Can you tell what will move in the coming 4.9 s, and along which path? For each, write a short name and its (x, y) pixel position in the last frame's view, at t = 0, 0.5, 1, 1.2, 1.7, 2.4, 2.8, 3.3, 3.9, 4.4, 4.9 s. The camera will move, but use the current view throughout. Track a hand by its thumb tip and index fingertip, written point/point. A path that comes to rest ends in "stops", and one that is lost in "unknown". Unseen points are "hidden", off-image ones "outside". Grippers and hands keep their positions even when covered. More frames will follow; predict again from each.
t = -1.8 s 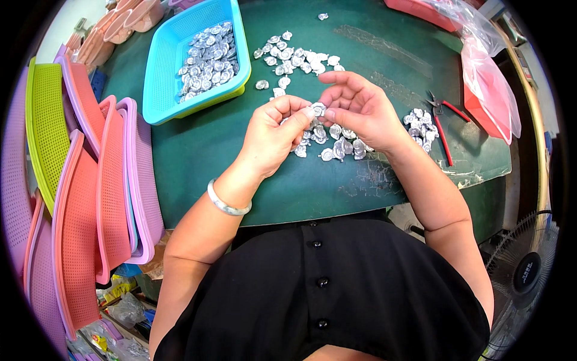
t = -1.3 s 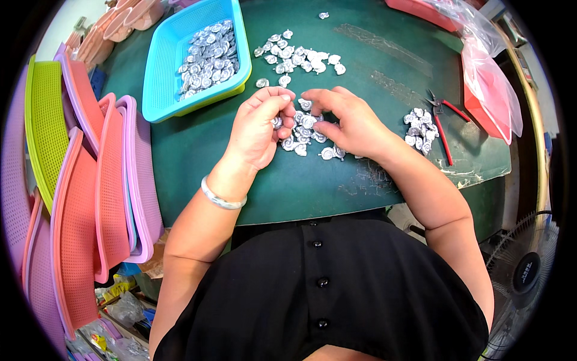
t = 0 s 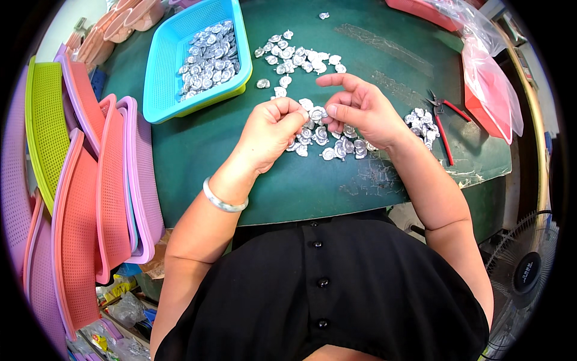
silver metal rose charm: (317, 114) (318, 112) (296, 108) (283, 117) hidden hidden hidden hidden hidden hidden hidden
silver metal rose charm: hidden hidden (316, 117) (316, 117) (318, 117) (314, 113) (316, 114) (317, 110) (286, 106) hidden hidden
silver metal rose charm: (306, 105) (306, 105) (306, 105) (306, 105) (306, 105) (306, 105) (306, 105) (306, 105) (306, 105) (317, 109) (313, 104)
left hand: (307, 114)/(308, 119) (306, 113)/(308, 113) (285, 98)/(290, 97) (281, 98)/(287, 96) (298, 106)/(299, 105) (301, 109)/(304, 114) (305, 113)/(307, 120) (306, 110)/(308, 112) (272, 94)/(277, 91) (303, 106)/(305, 109) (301, 103)/(304, 108)
right hand: (330, 109)/(320, 86) (332, 110)/(324, 78) (330, 122)/(316, 91) (329, 120)/(311, 92) (327, 122)/(311, 91) (327, 112)/(318, 79) (327, 114)/(318, 78) (330, 113)/(324, 65) (322, 113)/(301, 84) (326, 117)/(306, 78) (331, 100)/(326, 66)

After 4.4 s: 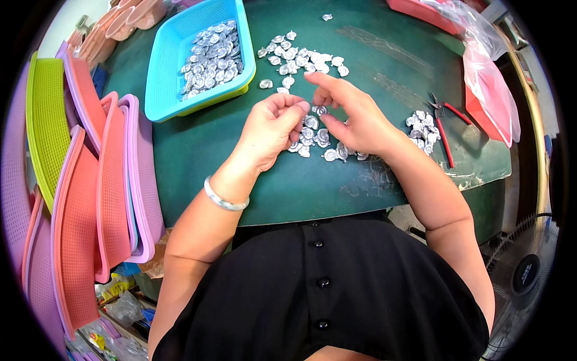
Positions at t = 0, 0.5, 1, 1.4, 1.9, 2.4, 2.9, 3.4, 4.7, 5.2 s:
silver metal rose charm: (311, 122) (311, 122) (311, 122) (312, 122) (312, 122) (315, 111) (316, 112) (321, 109) hidden hidden
left hand: (305, 107)/(307, 110) (304, 104)/(306, 109) (306, 108)/(312, 105) (304, 106)/(309, 106) (297, 104)/(298, 105) (304, 111)/(305, 116) (307, 113)/(307, 119) (311, 116)/(312, 116) (311, 117)/(315, 122) (311, 117)/(313, 122)
right hand: (328, 118)/(309, 79) (333, 101)/(328, 67) (333, 107)/(329, 65) (330, 108)/(328, 64) (321, 122)/(308, 84) (329, 107)/(322, 75) (329, 111)/(321, 74) (334, 112)/(326, 66) (332, 113)/(323, 74) (333, 110)/(325, 74)

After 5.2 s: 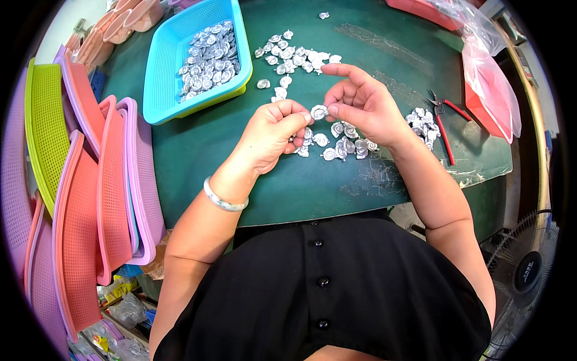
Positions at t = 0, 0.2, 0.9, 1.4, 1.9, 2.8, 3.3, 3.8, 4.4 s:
silver metal rose charm: (319, 112) (319, 112) (320, 110) (290, 113) hidden hidden hidden hidden hidden
silver metal rose charm: (321, 140) (321, 140) (321, 140) (321, 140) (323, 125) (341, 106) hidden hidden hidden
silver metal rose charm: (337, 129) (337, 129) (337, 129) (337, 129) (337, 129) (337, 129) (337, 129) (350, 119) (328, 107)
left hand: (309, 116)/(311, 121) (310, 117)/(310, 121) (310, 115)/(309, 114) (278, 98)/(285, 98) (314, 117)/(312, 116) (305, 111)/(310, 113) (221, 49)/(227, 39) (301, 88)/(303, 81) (314, 100)/(317, 108)
right hand: (332, 109)/(323, 73) (333, 111)/(323, 72) (334, 111)/(328, 59) (329, 135)/(310, 88) (329, 124)/(315, 78) (355, 104)/(341, 72) (404, 118)/(397, 94) (358, 118)/(343, 93) (340, 103)/(329, 73)

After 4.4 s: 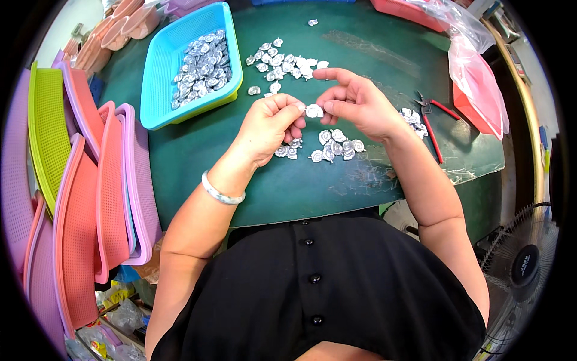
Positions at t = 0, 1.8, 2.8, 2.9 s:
silver metal rose charm: (325, 136) (325, 136) (321, 127) (325, 123)
left hand: (301, 105)/(304, 112) (303, 112)/(303, 117) (314, 133)/(317, 128) (312, 131)/(315, 126)
right hand: (326, 106)/(315, 78) (327, 114)/(318, 79) (332, 124)/(313, 90) (339, 119)/(319, 87)

